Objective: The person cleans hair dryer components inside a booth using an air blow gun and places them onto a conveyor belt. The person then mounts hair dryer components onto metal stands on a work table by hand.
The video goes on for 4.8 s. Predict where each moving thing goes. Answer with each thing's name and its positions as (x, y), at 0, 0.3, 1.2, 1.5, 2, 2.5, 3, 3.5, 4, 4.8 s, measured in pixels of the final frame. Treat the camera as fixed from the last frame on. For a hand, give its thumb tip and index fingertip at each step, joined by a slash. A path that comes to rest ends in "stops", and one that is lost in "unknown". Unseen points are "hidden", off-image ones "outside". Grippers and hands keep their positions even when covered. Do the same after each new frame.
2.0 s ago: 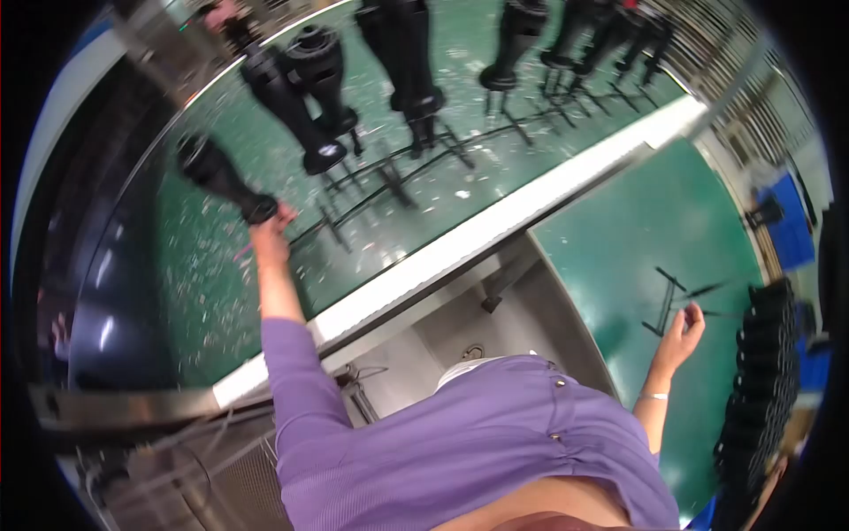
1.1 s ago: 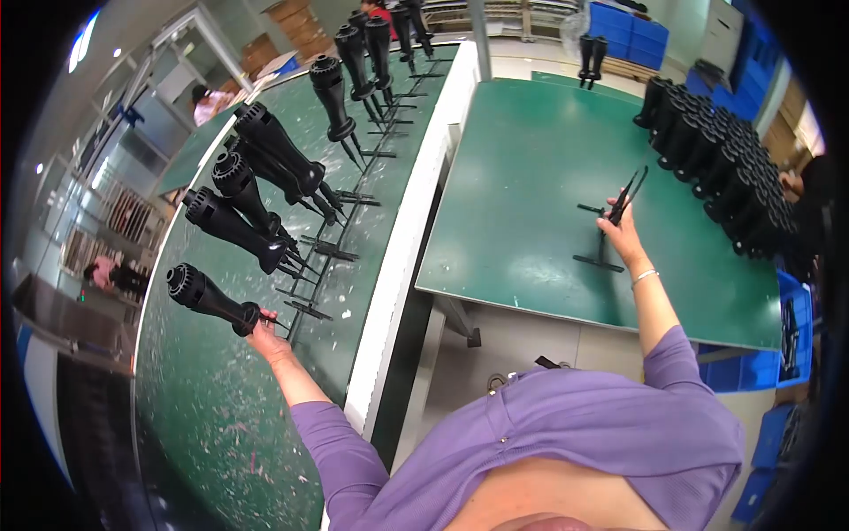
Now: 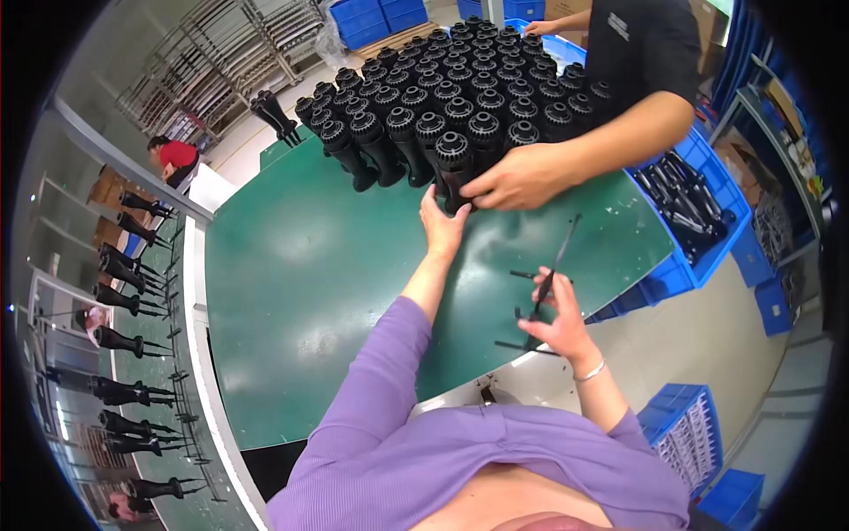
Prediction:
black hair dryer housing: (454, 170) (403, 177) outside outside outside hidden hidden hidden hidden hidden
black metal stand: (539, 303) (521, 298) outside outside outside outside outside outside outside outside
left hand: (467, 207)/(430, 186) (438, 203)/(419, 197) outside outside outside outside outside outside outside outside
right hand: (521, 327)/(541, 269) (507, 327)/(511, 276) outside outside outside unknown

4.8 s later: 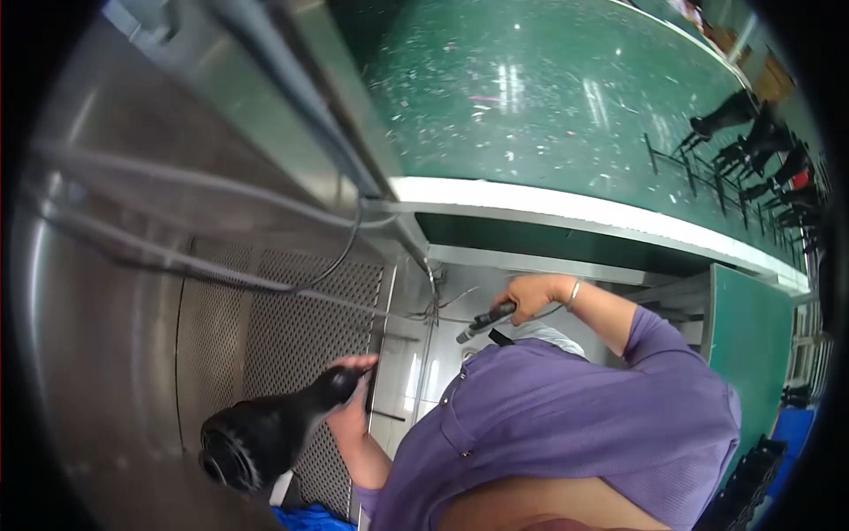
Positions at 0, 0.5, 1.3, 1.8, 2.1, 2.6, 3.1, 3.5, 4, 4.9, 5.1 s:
black hair dryer housing: (724, 114) (724, 114) (724, 114) (724, 114) (724, 114) (724, 114) (724, 114) (724, 114) (724, 114) (724, 114) (692, 98)
black hair dryer housing: (276, 427) (486, 52) (251, 88) (227, 111) hidden hidden hidden hidden hidden hidden hidden
black metal stand: (374, 372) (522, 128) (328, 132) (288, 154) hidden hidden hidden hidden hidden hidden hidden
air blow gun with white nozzle: (488, 320) (556, 268) hidden hidden (592, 274) (633, 361) (611, 390) (619, 385) (625, 391) (650, 348) (656, 310)
bunch of black metal stands: hidden hidden hidden hidden hidden hidden (600, 210) (600, 263) (770, 363) (756, 410) (756, 410)
left hand: (363, 376)/(346, 355) (521, 116)/(522, 105) (332, 126)/(320, 129) (288, 134)/(277, 150) (343, 94)/(331, 101) (627, 287)/(633, 280) (602, 220)/(603, 208) (597, 277)/(598, 267) (774, 344)/(784, 341) (705, 206)/(699, 177) (675, 145)/(666, 130)
right hand: (516, 324)/(492, 310) (577, 285)/(558, 265) (580, 265)/(572, 249) (594, 288)/(594, 276) (595, 289)/(592, 270) (629, 366)/(629, 365) (607, 390)/(607, 388) (616, 381)/(614, 381) (614, 404)/(617, 394) (640, 366)/(641, 353) (649, 340)/(648, 324)

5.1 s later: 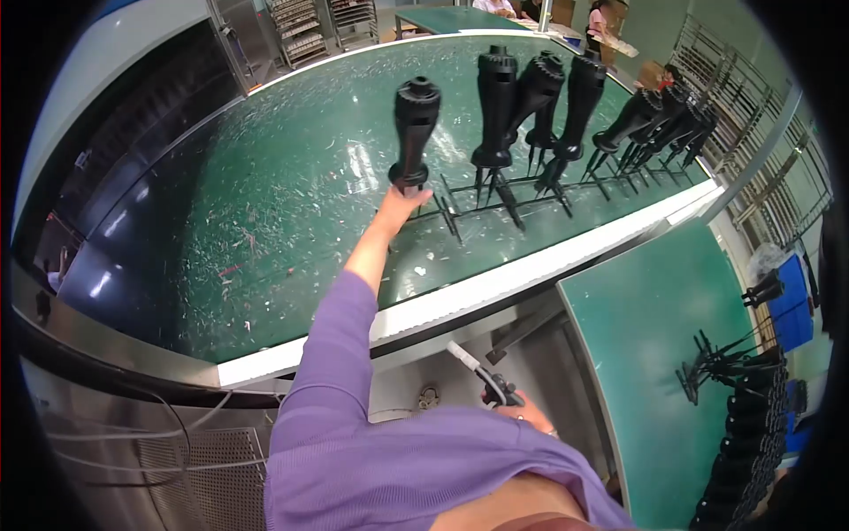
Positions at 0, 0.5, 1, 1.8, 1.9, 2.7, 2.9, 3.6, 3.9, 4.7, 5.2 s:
black hair dryer housing: (414, 133) (189, 400) outside outside outside (184, 248) (193, 265) (105, 319) hidden hidden hidden
black metal stand: (414, 216) (333, 445) outside outside outside (249, 306) (255, 312) (154, 339) hidden hidden hidden
air blow gun with white nozzle: (488, 380) (467, 362) outside outside outside (347, 397) (338, 391) (339, 374) (352, 383) (376, 381) (381, 384)
black hair dryer housing: (495, 106) (495, 106) (495, 106) (495, 106) (495, 106) (495, 106) hidden hidden hidden (355, 165) (327, 195)
black metal stand: (483, 206) hidden hidden hidden hidden hidden hidden hidden hidden (389, 260) (413, 263)
left hand: (428, 196)/(417, 183) (291, 415)/(287, 386) outside outside outside (238, 284)/(235, 271) (254, 293)/(229, 295) (157, 334)/(155, 340) (168, 310)/(157, 331) (393, 240)/(381, 231) (416, 247)/(402, 243)
right hand: (495, 411)/(490, 395) (499, 397)/(451, 364) outside outside/(190, 530) outside/(224, 530) (371, 408)/(346, 392) (362, 400)/(333, 385) (345, 384)/(336, 363) (362, 393)/(356, 379) (393, 398)/(375, 375) (391, 398)/(367, 380)

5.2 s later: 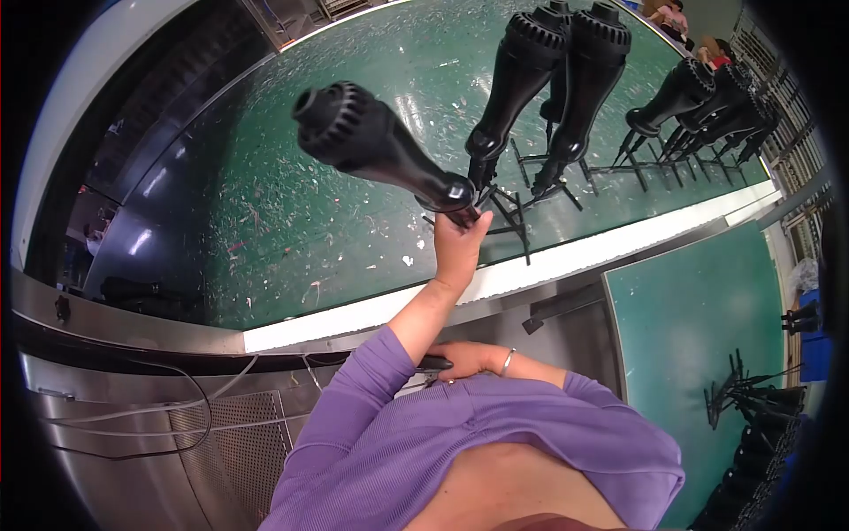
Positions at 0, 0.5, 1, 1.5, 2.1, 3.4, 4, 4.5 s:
air blow gun with white nozzle: (431, 362) (441, 359) (449, 363) (466, 356) hidden (206, 517) (190, 510) (330, 456)
black hair dryer housing: (382, 149) (408, 120) (446, 122) (507, 117) (295, 212) (183, 522) outside outside
black metal stand: (480, 232) (516, 243) (539, 251) (577, 249) (490, 351) (253, 515) outside (252, 502)
left hand: (488, 216)/(471, 210) (512, 213)/(497, 206) (542, 235)/(528, 220) (580, 237)/(566, 224) (478, 329)/(467, 315) (240, 507)/(235, 509) outside (245, 507)/(236, 494)
right hand: (440, 379)/(416, 356) (449, 376)/(422, 351) (454, 379)/(429, 358) (467, 371)/(445, 350) (452, 370)/(433, 350) (223, 519)/(201, 510) (203, 515)/(193, 500) (348, 465)/(335, 446)

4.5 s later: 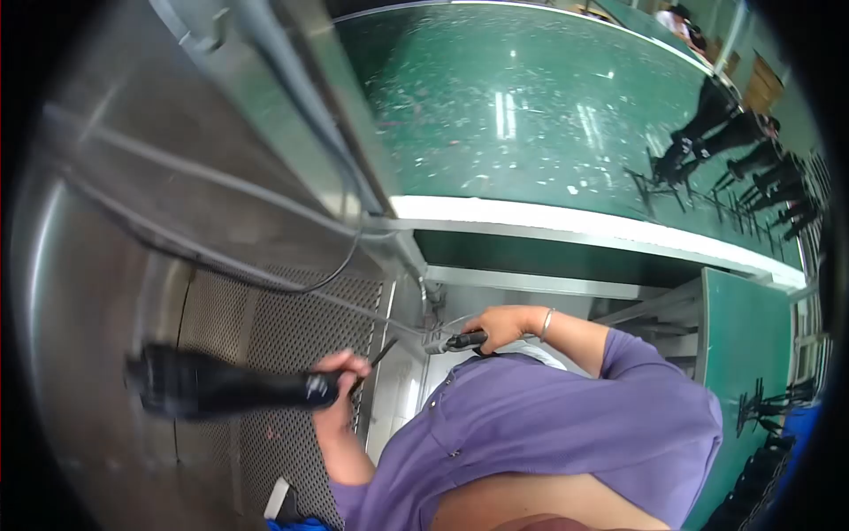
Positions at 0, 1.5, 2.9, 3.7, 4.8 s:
air blow gun with white nozzle: (460, 341) (551, 262) (588, 277) (301, 461) (250, 445)
black hair dryer housing: (225, 385) (332, 63) hidden hidden hidden
black metal stand: (367, 369) (353, 149) hidden hidden hidden
black hair dryer housing: (708, 126) (708, 126) (643, 55) (181, 459) (198, 436)
black metal stand: hidden hidden (640, 169) (278, 455) (260, 473)
left hand: (350, 376)/(343, 354) (356, 145)/(343, 148) (608, 194)/(595, 178) (261, 439)/(253, 429) (265, 454)/(244, 460)
right hand: (486, 351)/(465, 333) (564, 271)/(551, 252) (603, 292)/(583, 271) (331, 450)/(284, 436) (280, 451)/(248, 431)

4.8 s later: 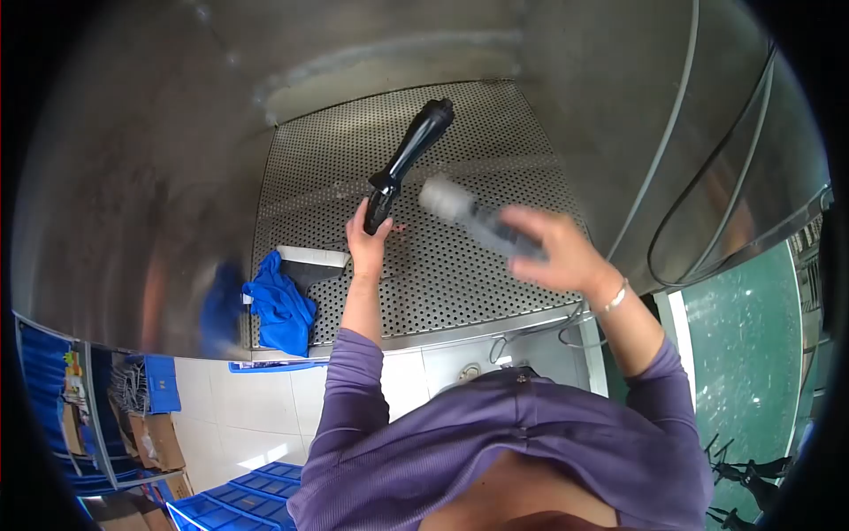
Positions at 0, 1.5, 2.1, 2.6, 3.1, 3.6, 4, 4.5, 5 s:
air blow gun with white nozzle: (488, 226) (657, 436) (662, 422) (665, 440) (660, 443) (617, 302) (538, 226) (548, 157) (550, 275)
black hair dryer housing: (413, 146) (800, 336) (775, 207) (812, 286) hidden hidden hidden hidden hidden
black metal stand: (375, 228) (761, 353) (740, 266) (780, 324) hidden hidden hidden hidden hidden
black hair dryer housing: hidden hidden hidden hidden hidden (512, 212) (422, 113) (435, 149) (448, 142)
black metal stand: hidden (716, 456) (716, 456) (716, 456) (644, 416) (475, 315) (411, 234) (353, 256) (378, 252)
left hand: (387, 224)/(364, 201) (748, 331)/(750, 300) (735, 238)/(722, 209) (730, 454)/(752, 429) (720, 445)/(729, 426) (497, 294)/(493, 271) (424, 223)/(400, 203) (382, 241)/(364, 212) (397, 231)/(375, 207)
right hand: (513, 268)/(502, 219) (649, 460)/(659, 435) (656, 446)/(665, 424) (656, 458)/(667, 434) (651, 457)/(660, 431) (621, 345)/(630, 293) (543, 296)/(548, 237) (562, 202)/(551, 167) (582, 307)/(575, 277)

